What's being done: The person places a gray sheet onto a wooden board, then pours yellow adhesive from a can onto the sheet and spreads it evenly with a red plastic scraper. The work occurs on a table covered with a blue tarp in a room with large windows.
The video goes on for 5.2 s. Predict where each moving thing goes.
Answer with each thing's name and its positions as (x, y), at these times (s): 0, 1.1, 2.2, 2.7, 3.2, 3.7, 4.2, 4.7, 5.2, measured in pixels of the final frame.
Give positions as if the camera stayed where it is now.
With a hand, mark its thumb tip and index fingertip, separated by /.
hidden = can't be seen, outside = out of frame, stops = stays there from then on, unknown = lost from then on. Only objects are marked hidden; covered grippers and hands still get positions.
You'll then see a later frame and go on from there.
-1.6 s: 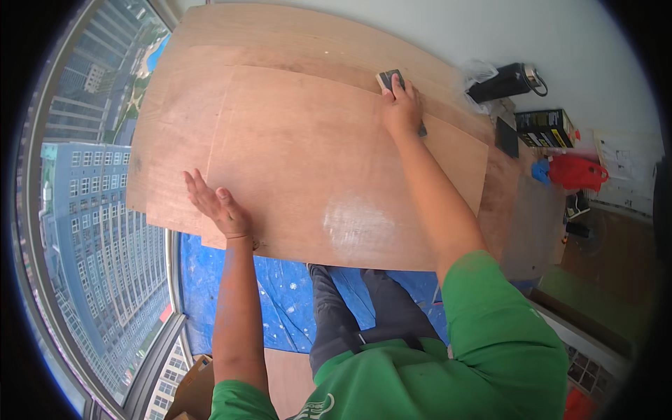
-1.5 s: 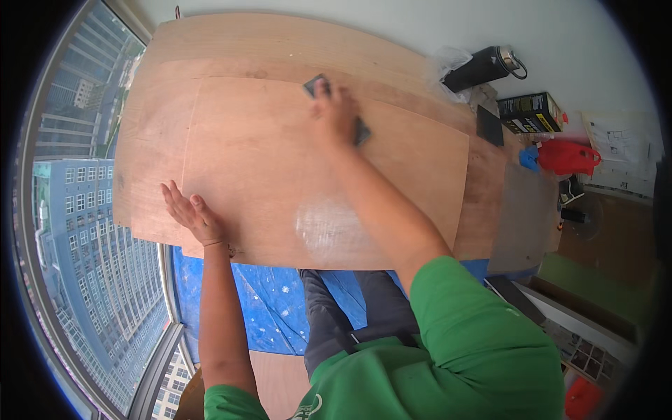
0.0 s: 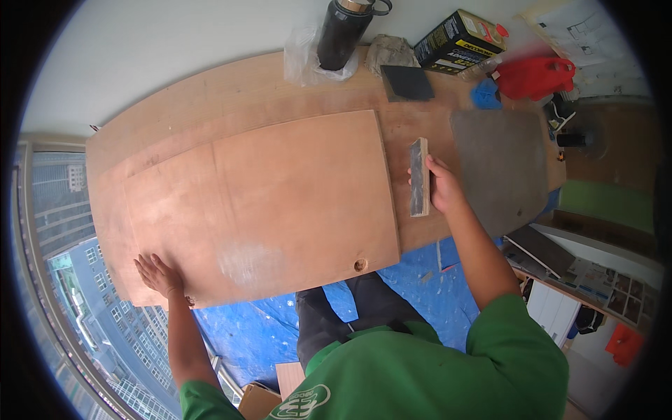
wooden sanding block: (419, 177) (356, 83) stops
left hand: (152, 255)/(138, 256) (161, 246)/(144, 247) (344, 395)/(352, 379) outside/(435, 405) (444, 353)/(437, 351) (495, 306)/(491, 302) (512, 267)/(504, 267) (528, 257)/(519, 271) (502, 235)/(497, 240)
right hand: (426, 157)/(415, 154) (362, 251)/(367, 245) (393, 352)/(383, 335) outside/(444, 418) (435, 377)/(424, 375) (458, 349)/(461, 343) (459, 329)/(455, 330) (532, 260)/(530, 263) (540, 221)/(538, 213)

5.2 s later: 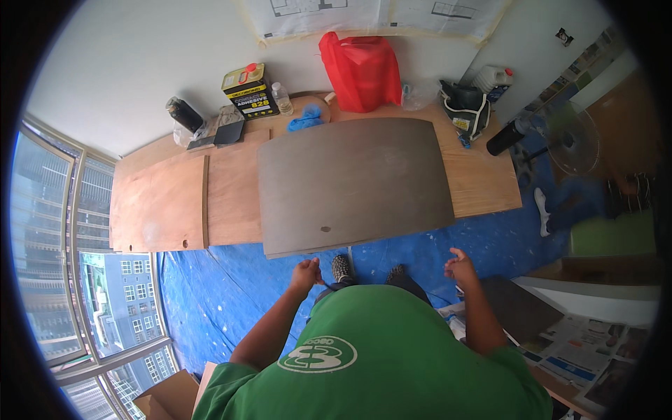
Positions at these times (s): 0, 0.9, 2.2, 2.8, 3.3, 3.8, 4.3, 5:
gray laminate sheet with dark spot: (355, 181) (363, 180) (372, 179) (374, 179) (379, 173) (378, 140) (360, 130) (283, 200)
left hand: (320, 260)/(320, 267) (309, 233)/(310, 229) (336, 233)/(336, 238) (342, 228)/(337, 234) (335, 216)/(338, 214) (360, 171)/(366, 161) (346, 191)/(357, 167) (262, 298)/(257, 273)
right hand: (445, 260)/(449, 251) (445, 209)/(444, 220) (463, 208)/(461, 214) (458, 212)/(462, 216) (464, 210)/(462, 216) (476, 209)/(470, 214) (470, 204)/(454, 218) (449, 171)/(434, 175)

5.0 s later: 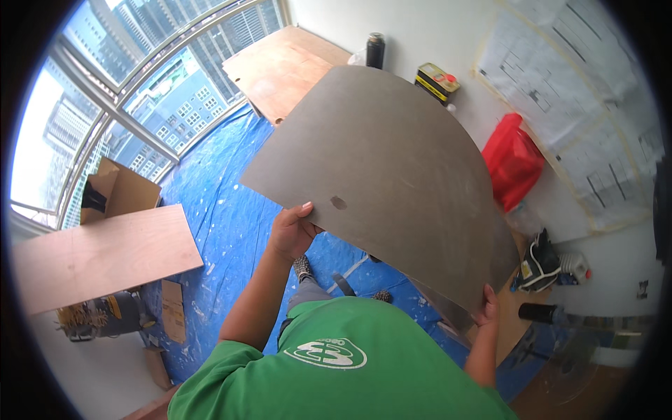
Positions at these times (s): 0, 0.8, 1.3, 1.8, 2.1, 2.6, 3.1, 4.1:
gray laminate sheet with dark spot: (383, 173) (237, 59) (248, 35) (271, 52) (279, 72) (287, 92) (293, 95) (289, 84)
left hand: (307, 202)/(320, 187) (174, 88)/(191, 94) (180, 58)/(189, 64) (213, 51)/(216, 49) (235, 69)/(239, 68) (244, 97)/(240, 103) (246, 100)/(239, 106) (267, 85)/(270, 75)
right hand: (490, 285)/(478, 277) (417, 41)/(405, 51) (371, 31)/(363, 38) (327, 98)/(328, 99) (321, 130)/(321, 132) (317, 144)/(320, 153) (316, 150)/(324, 159) (306, 121)/(325, 121)

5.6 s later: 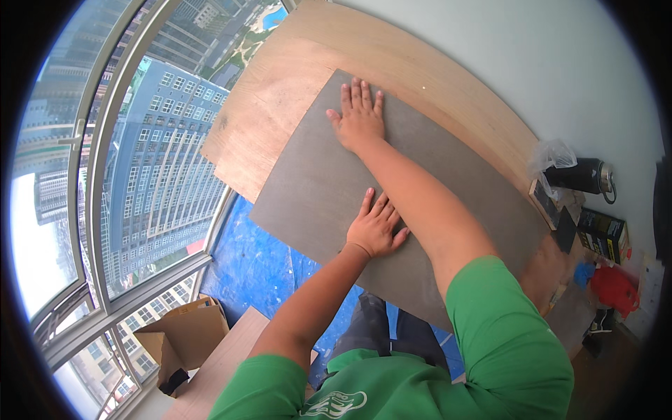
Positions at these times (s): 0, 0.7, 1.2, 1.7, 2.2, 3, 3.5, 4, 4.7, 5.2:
gray laminate sheet with dark spot: (394, 194) (373, 204) (395, 202) (418, 217) (438, 224) (444, 226) (443, 231) (454, 233) stops
left hand: (403, 232)/(401, 199) (411, 227)/(411, 193) (409, 225)/(408, 190) (216, 225)/(201, 233) (452, 258)/(457, 231) (445, 251)/(451, 224) (450, 248)/(455, 220) (451, 291)/(461, 262) (483, 386)/(480, 386) (494, 357)/(487, 355)
right hand: (330, 110)/(346, 84) (398, 113)/(404, 88) (494, 272)/(514, 265) (482, 270)/(504, 263) (479, 267)/(501, 259) (452, 370)/(457, 362) (446, 373)/(449, 369) (447, 378)/(441, 375) (527, 360)/(518, 365) (611, 295)/(616, 288)

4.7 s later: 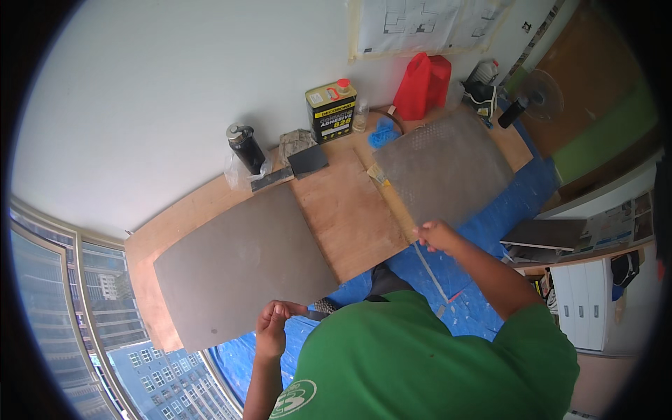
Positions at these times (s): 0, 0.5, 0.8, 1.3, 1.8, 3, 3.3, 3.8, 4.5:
left hand: (279, 307)/(294, 309) (337, 277)/(341, 281) (331, 290)/(333, 299) (343, 296)/(339, 305) (353, 294)/(346, 302) (329, 295)/(328, 306) (337, 285)/(334, 292) (405, 296)/(398, 301) (531, 303)/(524, 306)
right hand: (413, 230)/(419, 240) (424, 94)/(423, 85) (437, 81)/(440, 72) (410, 101)/(410, 91) (411, 115)/(408, 114) (397, 219)/(401, 220) (434, 244)/(436, 244) (473, 329)/(476, 331) (502, 344)/(501, 342)

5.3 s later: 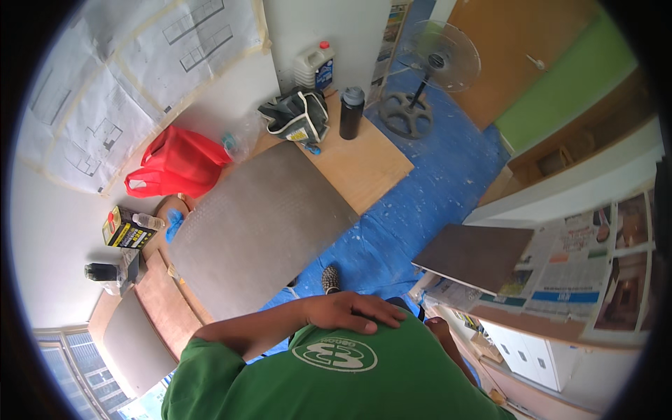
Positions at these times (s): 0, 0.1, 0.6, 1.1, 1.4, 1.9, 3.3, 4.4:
red plastic scraper: hidden hidden hidden hidden hidden (294, 113) (320, 50) (386, 26)
left hand: (372, 330)/(397, 321) (369, 305)/(390, 298) (292, 135)/(299, 147) (281, 107)/(278, 119) (272, 109)/(259, 121) (297, 135)/(287, 128) (283, 89)/(270, 84) (278, 108)/(267, 107)
right hand: (423, 322)/(425, 324) (422, 308)/(424, 310) (435, 208)/(435, 209) (444, 181)/(445, 182) (454, 179)/(455, 181) (419, 119)/(420, 122) (326, 38)/(319, 46) (398, 22)/(386, 24)

